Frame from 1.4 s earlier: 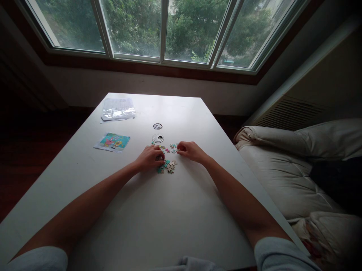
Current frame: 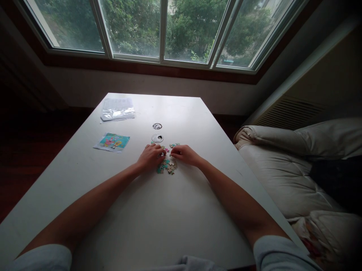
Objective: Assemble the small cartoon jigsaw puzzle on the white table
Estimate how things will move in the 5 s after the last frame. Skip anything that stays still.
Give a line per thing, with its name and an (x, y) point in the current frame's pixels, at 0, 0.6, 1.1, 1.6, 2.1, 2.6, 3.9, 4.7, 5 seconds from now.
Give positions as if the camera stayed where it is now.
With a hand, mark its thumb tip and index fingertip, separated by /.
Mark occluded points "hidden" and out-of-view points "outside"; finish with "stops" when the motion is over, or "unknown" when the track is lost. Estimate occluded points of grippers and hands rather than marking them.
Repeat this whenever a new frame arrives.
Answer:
teal jigsaw piece: hidden hidden hidden (171, 157) (180, 152) stops
left hand: (164, 157)/(166, 155) (163, 163)/(162, 161) (161, 159)/(161, 160) (142, 146)/(142, 147) (138, 150)/(140, 150) (146, 158)/(146, 158) (143, 156)/(144, 156) (143, 160)/(140, 158) (143, 160)/(141, 159)
right hand: (173, 155)/(173, 157) (176, 162)/(173, 161) (173, 163)/(169, 161) (173, 160)/(172, 160) (181, 154)/(181, 155) (171, 166)/(171, 164) (167, 174)/(171, 169) (180, 160)/(182, 161) (179, 167)/(178, 164)

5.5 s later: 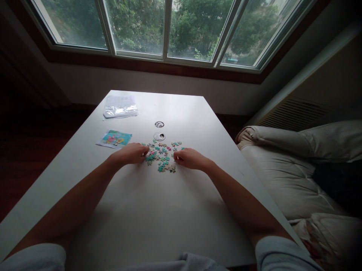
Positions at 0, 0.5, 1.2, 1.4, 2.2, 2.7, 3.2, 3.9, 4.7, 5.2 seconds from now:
pink jigsaw piece: hidden hidden hidden hidden hidden hidden hidden hidden (150, 148) (140, 137)
left hand: (143, 158)/(145, 157) (142, 151)/(143, 152) (155, 157)/(155, 156) (156, 157)/(154, 157) (147, 149)/(149, 151) (141, 136)/(144, 136) (142, 140)/(146, 140) (148, 141)/(150, 142) (148, 151)/(148, 152) (140, 138)/(139, 139)
right hand: (179, 161)/(177, 163) (173, 170)/(174, 165) (172, 162)/(172, 164) (177, 149)/(177, 151) (177, 148)/(178, 150) (170, 153)/(171, 155) (162, 161)/(160, 158) (159, 161)/(158, 158) (173, 148)/(175, 152) (180, 148)/(181, 151)

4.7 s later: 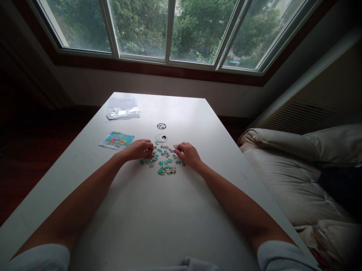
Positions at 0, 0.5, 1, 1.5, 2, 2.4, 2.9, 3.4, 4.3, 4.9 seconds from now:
pink jigsaw piece: (153, 150) (143, 139) (147, 141) stops
left hand: (151, 153)/(151, 154) (142, 139)/(142, 141) (146, 142)/(147, 142) (146, 144)/(146, 145) (152, 154)/(150, 155) (152, 162)/(152, 160) (151, 158)/(152, 160) (151, 161)/(151, 160) (153, 163)/(150, 164) (142, 141)/(142, 142)
right hand: (175, 150)/(178, 153) (182, 149)/(183, 152) (181, 149)/(182, 151) (178, 151)/(179, 153) (174, 167)/(174, 166) (175, 163)/(175, 163) (175, 158)/(174, 159) (169, 173)/(172, 172) (176, 158)/(178, 159) (175, 158)/(176, 159)

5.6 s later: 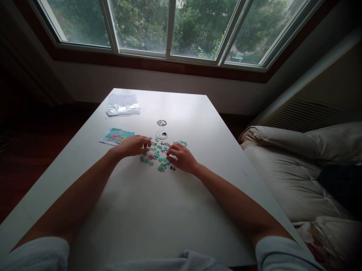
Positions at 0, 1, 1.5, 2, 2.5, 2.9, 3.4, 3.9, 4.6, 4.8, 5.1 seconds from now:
teal patterned jigsaw piece: hidden hidden hidden hidden hidden hidden hidden (159, 165) (162, 163) (172, 147) (188, 138)
left hand: (148, 150)/(149, 149) (151, 153)/(150, 152) (152, 157)/(149, 155) (150, 154)/(149, 155) (151, 159)/(152, 159) (159, 165)/(156, 165) (154, 165)/(153, 164) (152, 161)/(151, 161) (158, 156)/(156, 154) stops
right hand: (168, 157)/(168, 157) (170, 154)/(171, 155) (170, 155)/(170, 156) (169, 155)/(169, 157) (166, 162)/(166, 163) (166, 162)/(167, 162) (164, 167)/(163, 165) (161, 171)/(159, 167) (164, 164)/(167, 166) (175, 147)/(178, 151) (192, 138)/(192, 142)

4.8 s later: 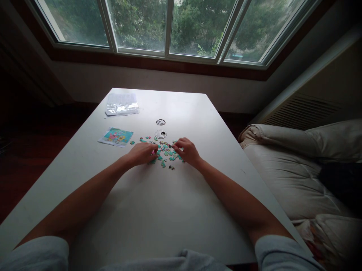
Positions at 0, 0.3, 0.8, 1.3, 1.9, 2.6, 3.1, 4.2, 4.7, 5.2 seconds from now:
teal patterned jigsaw piece: (170, 146) (187, 137) (183, 141) hidden hidden hidden hidden hidden hidden hidden
left hand: (156, 156)/(155, 154) (157, 155)/(155, 156) (159, 156)/(159, 157) (163, 157)/(162, 155) (162, 158)/(162, 156) (163, 159)/(164, 157) (163, 159)/(163, 157) (150, 137)/(150, 136) (145, 148)/(147, 141) (142, 150)/(141, 149)
right hand: (174, 146)/(176, 151) (191, 137)/(191, 141) (185, 141)/(183, 141) (182, 143)/(179, 143) (182, 142)/(180, 143) (182, 143)/(179, 143) (182, 143)/(179, 143) (171, 155)/(166, 146) (172, 152)/(168, 144) (175, 151)/(171, 145)

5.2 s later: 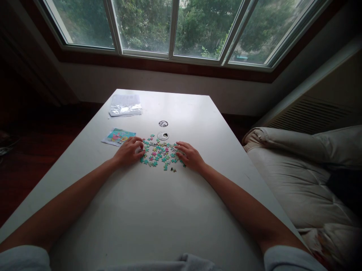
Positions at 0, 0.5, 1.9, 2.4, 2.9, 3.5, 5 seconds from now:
left hand: (144, 152)/(143, 151) (145, 152)/(145, 151) (164, 154)/(166, 146) (162, 152)/(164, 147) (164, 152)/(164, 146) (165, 152)/(166, 146) (168, 156)/(169, 150)
right hand: (177, 154)/(173, 148) (179, 152)/(175, 147) (172, 150)/(168, 147) (169, 143)/(164, 140) (169, 143)/(167, 140) (170, 138)/(167, 135) (167, 141)/(166, 140)

